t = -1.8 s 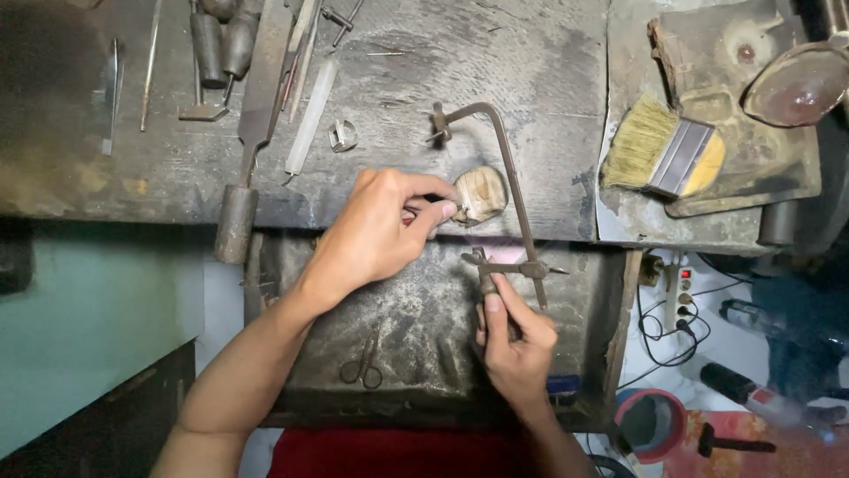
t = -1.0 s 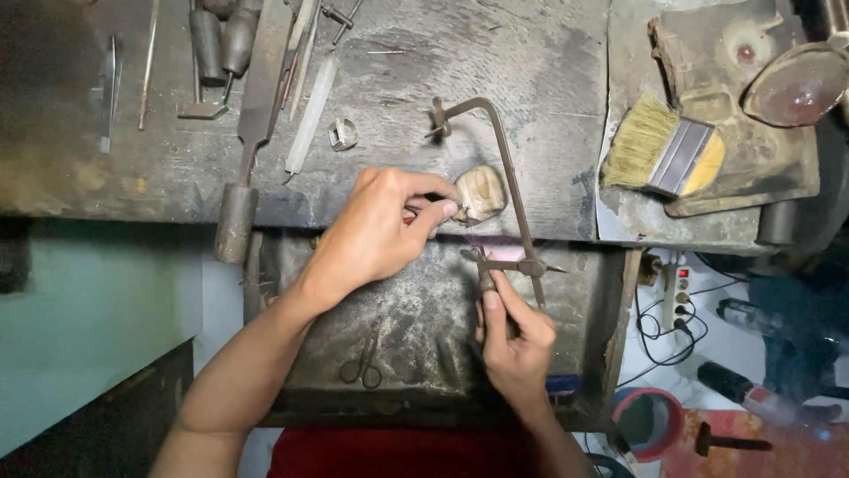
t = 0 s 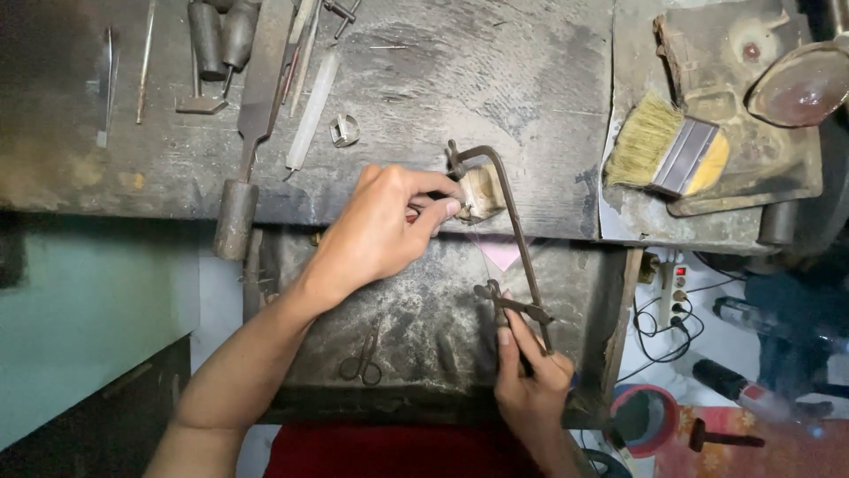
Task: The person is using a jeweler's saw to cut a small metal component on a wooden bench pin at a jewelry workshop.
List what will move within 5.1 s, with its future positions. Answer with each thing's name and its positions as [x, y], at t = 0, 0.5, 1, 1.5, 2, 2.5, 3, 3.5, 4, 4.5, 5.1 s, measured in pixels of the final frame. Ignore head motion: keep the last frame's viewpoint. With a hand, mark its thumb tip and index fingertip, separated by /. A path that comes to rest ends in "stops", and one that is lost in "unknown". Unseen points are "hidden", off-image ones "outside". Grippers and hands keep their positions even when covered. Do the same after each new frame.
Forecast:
jeweler's saw: [519, 242] [505, 217] [500, 229] [502, 245] [500, 240] [497, 239] [499, 225] [494, 238] [498, 228] [523, 216] [525, 199]
right hand: [504, 333]/[510, 310] [494, 308]/[500, 284] [494, 316]/[500, 287] [497, 327]/[502, 303] [498, 318]/[505, 298] [496, 321]/[501, 299] [492, 307]/[496, 285] [497, 319]/[498, 298] [493, 306]/[497, 284] [500, 310]/[502, 284] [490, 298]/[493, 273]

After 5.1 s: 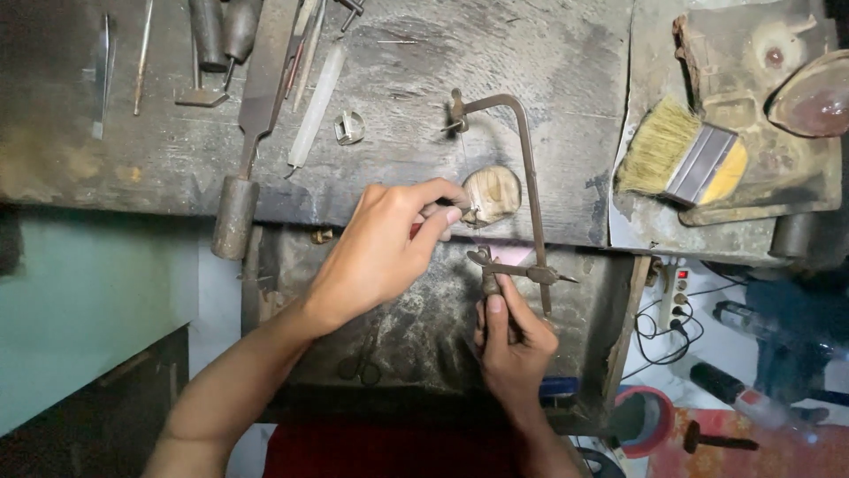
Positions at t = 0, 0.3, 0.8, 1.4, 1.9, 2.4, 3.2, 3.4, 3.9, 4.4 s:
jeweler's saw: [533, 202] [532, 202] [535, 202] [535, 201] [536, 201] [536, 200] [534, 200] [534, 213] [615, 168] [616, 165]
red-handled pliers: [419, 227] [424, 226] [423, 226] [428, 226] [428, 226] [429, 227] [427, 230] [411, 238] [423, 284] [433, 275]
small metal component: [475, 212] [475, 212] [475, 212] [474, 212] [476, 211] [476, 212] [476, 212] [468, 219] [487, 267] [495, 267]
left hand: [455, 208]/[468, 206] [458, 209]/[471, 204] [455, 210]/[464, 209] [453, 216]/[465, 206] [454, 218]/[465, 207] [454, 220]/[465, 210] [460, 215]/[465, 204] [452, 217]/[459, 206] [470, 275]/[472, 272] [479, 281]/[476, 270]
right hand: [494, 302]/[498, 276] [495, 302]/[498, 276] [497, 302]/[501, 276] [494, 301]/[499, 275] [495, 302]/[500, 274] [496, 299]/[499, 272] [495, 300]/[498, 274] [473, 315]/[489, 289] [490, 272]/[519, 240] [491, 268]/[522, 237]

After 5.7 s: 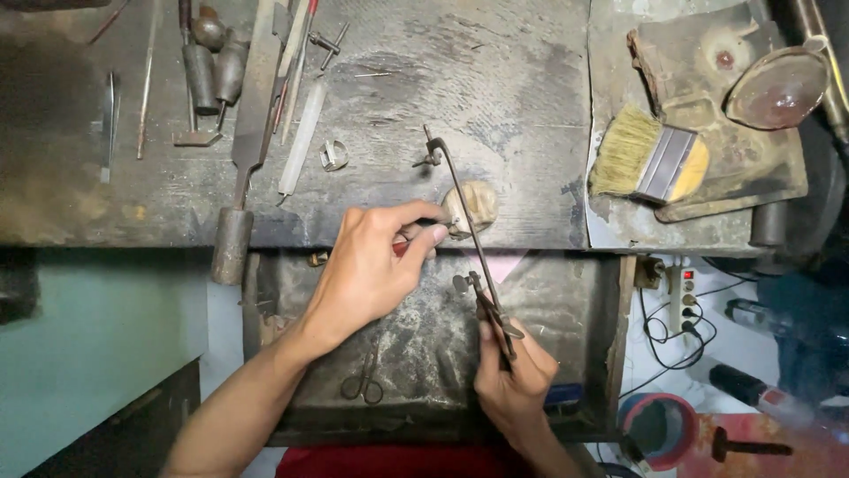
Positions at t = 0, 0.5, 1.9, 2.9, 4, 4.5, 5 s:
jeweler's saw: [478, 248] [470, 247] [500, 254] [514, 212] [515, 216] [512, 195] [517, 217]
right hand: [483, 326]/[482, 313] [477, 326]/[480, 312] [486, 344]/[491, 322] [482, 313]/[486, 286] [487, 317]/[488, 289] [488, 296]/[483, 265] [484, 320]/[488, 290]

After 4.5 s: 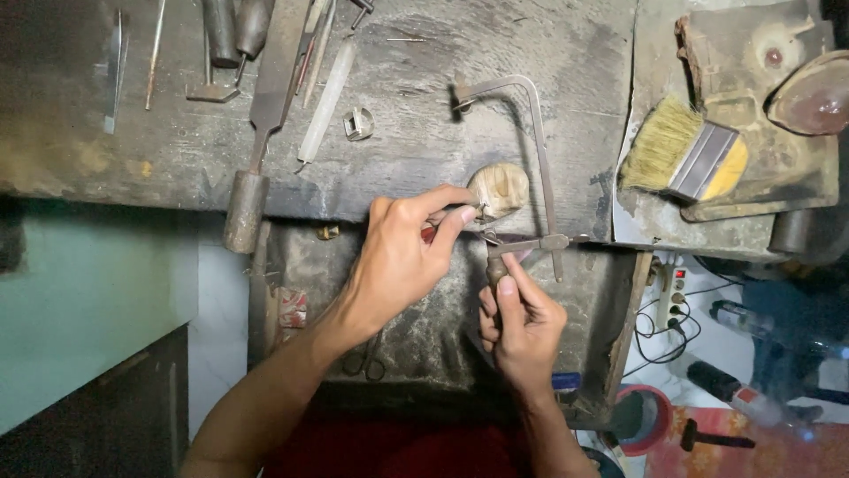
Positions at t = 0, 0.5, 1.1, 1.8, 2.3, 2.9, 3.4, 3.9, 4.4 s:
jeweler's saw: [544, 181] [545, 205] [545, 183] [546, 215] [544, 207] [544, 238] [534, 225] [519, 217] [520, 242]
right hand: [510, 283]/[506, 250] [502, 307]/[507, 276] [505, 286]/[507, 257] [506, 314]/[509, 288] [503, 305]/[507, 277] [509, 334]/[511, 308] [504, 318]/[511, 296] [496, 310]/[508, 286] [504, 332]/[508, 308]

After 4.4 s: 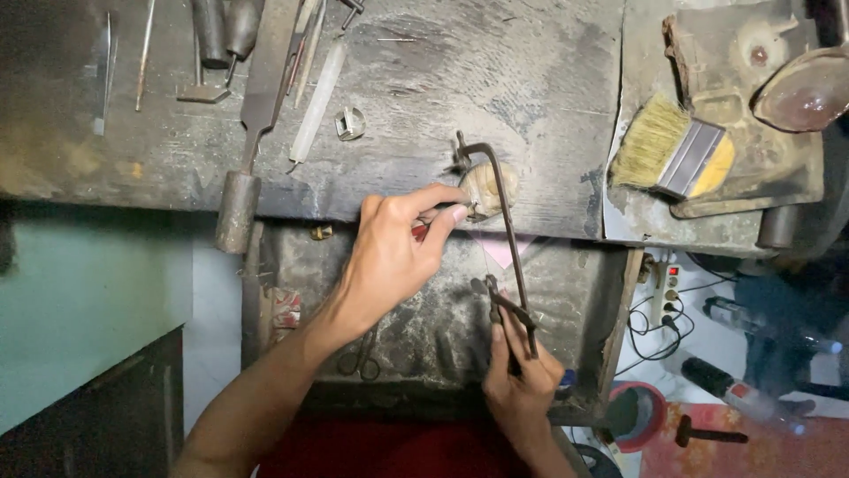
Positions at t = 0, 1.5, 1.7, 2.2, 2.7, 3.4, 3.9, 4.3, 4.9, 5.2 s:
jeweler's saw: [512, 240] [505, 236] [503, 217] [492, 222] [494, 242] [484, 201] [488, 204] [496, 206] [503, 208] [499, 200]
right hand: [497, 330]/[501, 306] [494, 326]/[501, 300] [491, 305]/[496, 282] [489, 305]/[493, 285] [501, 329]/[496, 302] [490, 286]/[483, 276] [490, 292]/[490, 269] [489, 294]/[492, 272] [495, 295]/[499, 271] [494, 288]/[496, 264]

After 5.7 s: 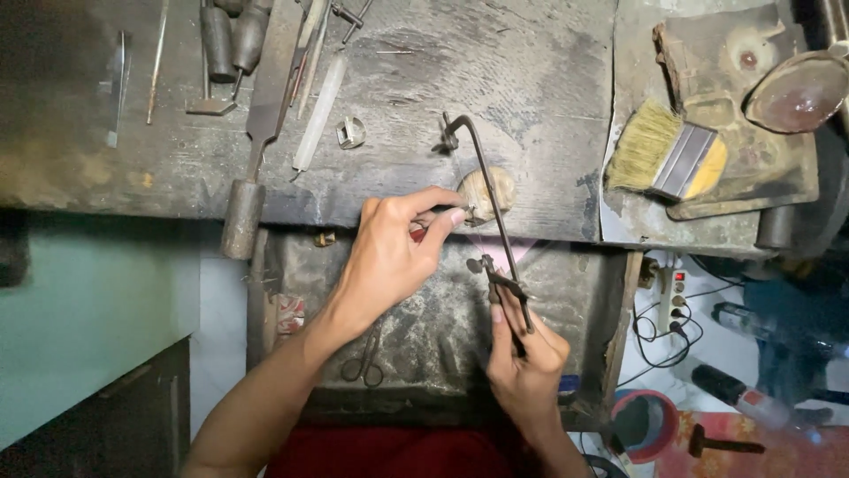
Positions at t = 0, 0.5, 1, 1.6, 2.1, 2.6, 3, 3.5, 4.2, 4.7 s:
jeweler's saw: [500, 224] [505, 249] [503, 248] [502, 251] [494, 216] [501, 255] [561, 251] [555, 223] [578, 156] [578, 156]
red-handled pliers: [421, 232] [420, 232] [421, 233] [421, 232] [420, 232] [420, 231] [419, 221] [412, 259] [487, 266] [502, 245]
small metal component: [472, 212] [473, 211] [472, 212] [473, 213] [473, 212] [474, 211] [473, 213] [475, 217] [540, 246] [537, 241]
left hand: [462, 213]/[467, 203] [460, 212]/[468, 201] [463, 213]/[468, 205] [462, 214]/[469, 205] [462, 213]/[468, 201] [463, 213]/[469, 201] [462, 217]/[468, 208] [461, 226]/[467, 221] [526, 263]/[537, 249] [518, 253]/[529, 244]
right hand: [496, 312]/[499, 286] [500, 336]/[508, 309] [495, 332]/[502, 306] [496, 334]/[503, 307] [490, 301]/[494, 281] [497, 340]/[503, 321] [529, 336]/[538, 317] [584, 283]/[602, 264] [540, 246]/[549, 233] [535, 240]/[537, 234]

